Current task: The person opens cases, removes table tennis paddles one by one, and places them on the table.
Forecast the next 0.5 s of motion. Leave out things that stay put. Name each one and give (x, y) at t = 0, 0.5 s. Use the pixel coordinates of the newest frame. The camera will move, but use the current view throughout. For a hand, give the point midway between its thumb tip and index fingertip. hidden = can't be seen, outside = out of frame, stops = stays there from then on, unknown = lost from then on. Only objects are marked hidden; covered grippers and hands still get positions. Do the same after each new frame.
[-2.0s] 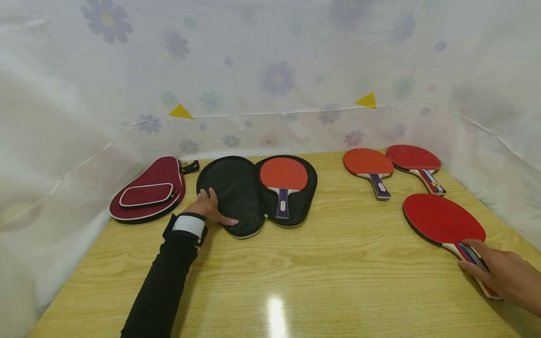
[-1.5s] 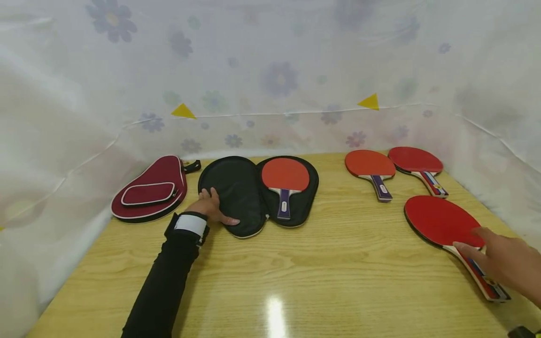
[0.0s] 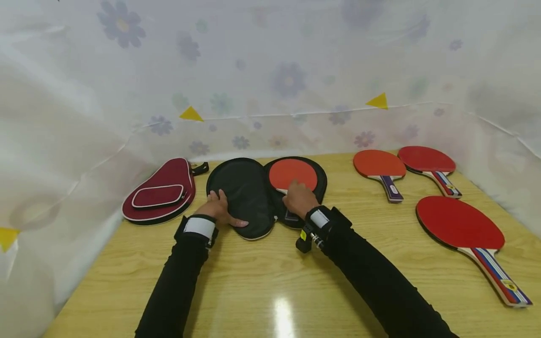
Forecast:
orange-red paddle with purple handle: (293, 181) (306, 167)
right hand: (292, 194) (310, 188)

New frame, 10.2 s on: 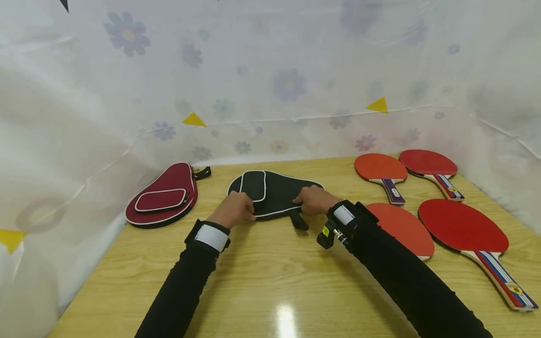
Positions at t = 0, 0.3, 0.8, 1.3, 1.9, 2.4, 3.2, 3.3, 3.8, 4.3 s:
black paddle case with white piping: (271, 193) (273, 194) (272, 193) (271, 195) (268, 197) (267, 198) (268, 199) (267, 199) (267, 199) (265, 203)
left hand: (257, 218) (253, 219) (253, 220) (256, 222) (267, 229) (265, 228) (244, 230) (244, 230) (250, 233) (266, 239)
right hand: (301, 205) (292, 213) (281, 211) (284, 210) (290, 211) (292, 211) (276, 223) (275, 223) (280, 223) (291, 219)

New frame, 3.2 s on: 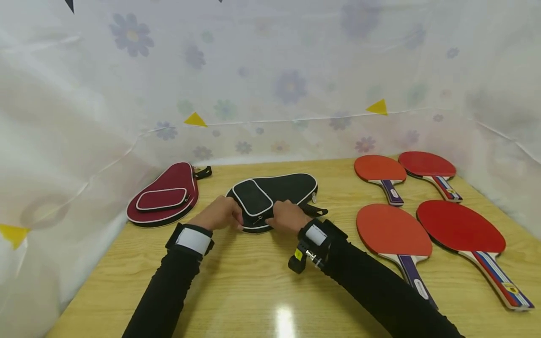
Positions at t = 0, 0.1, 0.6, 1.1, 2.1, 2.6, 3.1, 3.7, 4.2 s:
left hand: (244, 229) (244, 229) (250, 232) (266, 238) (253, 239) (262, 241) (279, 244) (282, 243) (278, 226)
right hand: (276, 222) (275, 222) (280, 222) (290, 218) (292, 222) (294, 224) (299, 215) (300, 214) (287, 217)

